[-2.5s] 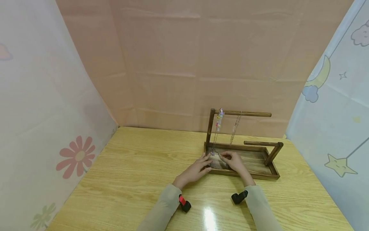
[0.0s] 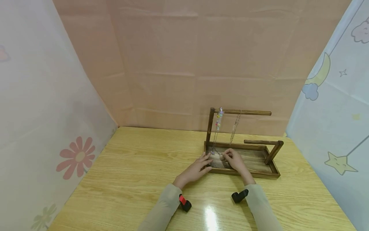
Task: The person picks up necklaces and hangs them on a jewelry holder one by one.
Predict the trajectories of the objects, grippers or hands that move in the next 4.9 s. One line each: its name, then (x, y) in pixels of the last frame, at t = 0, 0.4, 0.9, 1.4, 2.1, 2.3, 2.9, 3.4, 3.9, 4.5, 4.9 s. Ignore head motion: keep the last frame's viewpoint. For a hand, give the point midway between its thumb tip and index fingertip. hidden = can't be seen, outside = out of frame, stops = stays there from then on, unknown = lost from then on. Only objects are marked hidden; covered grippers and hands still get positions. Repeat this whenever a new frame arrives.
right hand: (227, 156) (226, 155) (226, 153) (226, 152) (226, 151) (226, 150) (227, 148) (228, 147) (230, 145) stops

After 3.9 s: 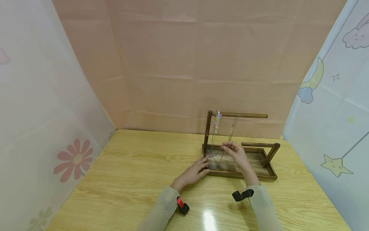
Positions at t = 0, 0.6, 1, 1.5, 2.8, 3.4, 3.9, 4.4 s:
thin chain necklace with pendant: (220, 160) (220, 159) (219, 158) (219, 156) (220, 151) (222, 149) (224, 146) (225, 144)
right hand: (227, 147) (227, 145) (226, 144) (227, 142) (230, 136) (231, 133) (233, 130) (235, 128)

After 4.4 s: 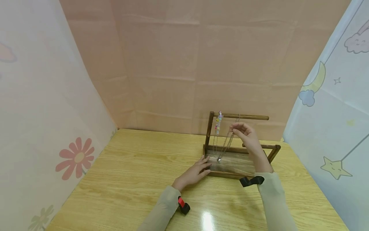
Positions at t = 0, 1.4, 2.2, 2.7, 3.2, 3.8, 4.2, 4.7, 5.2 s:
thin chain necklace with pendant: (227, 144) (235, 139) (240, 139) (242, 138) (246, 138) (250, 137) (252, 137) (254, 138) (256, 138)
right hand: (236, 129) (248, 121) (254, 120) (257, 119) (261, 119) (266, 118) (268, 119) (273, 120) (276, 120)

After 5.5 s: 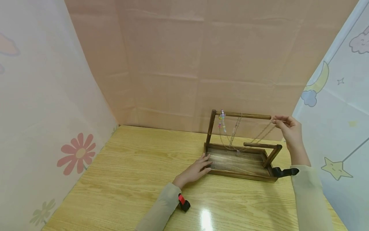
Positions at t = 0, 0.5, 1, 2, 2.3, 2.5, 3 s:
thin chain necklace with pendant: (259, 137) (259, 136) (257, 135) (255, 135) (252, 135) (251, 135) (249, 135)
right hand: (280, 119) (279, 116) (277, 115) (271, 117) (269, 119) (267, 121) (261, 126)

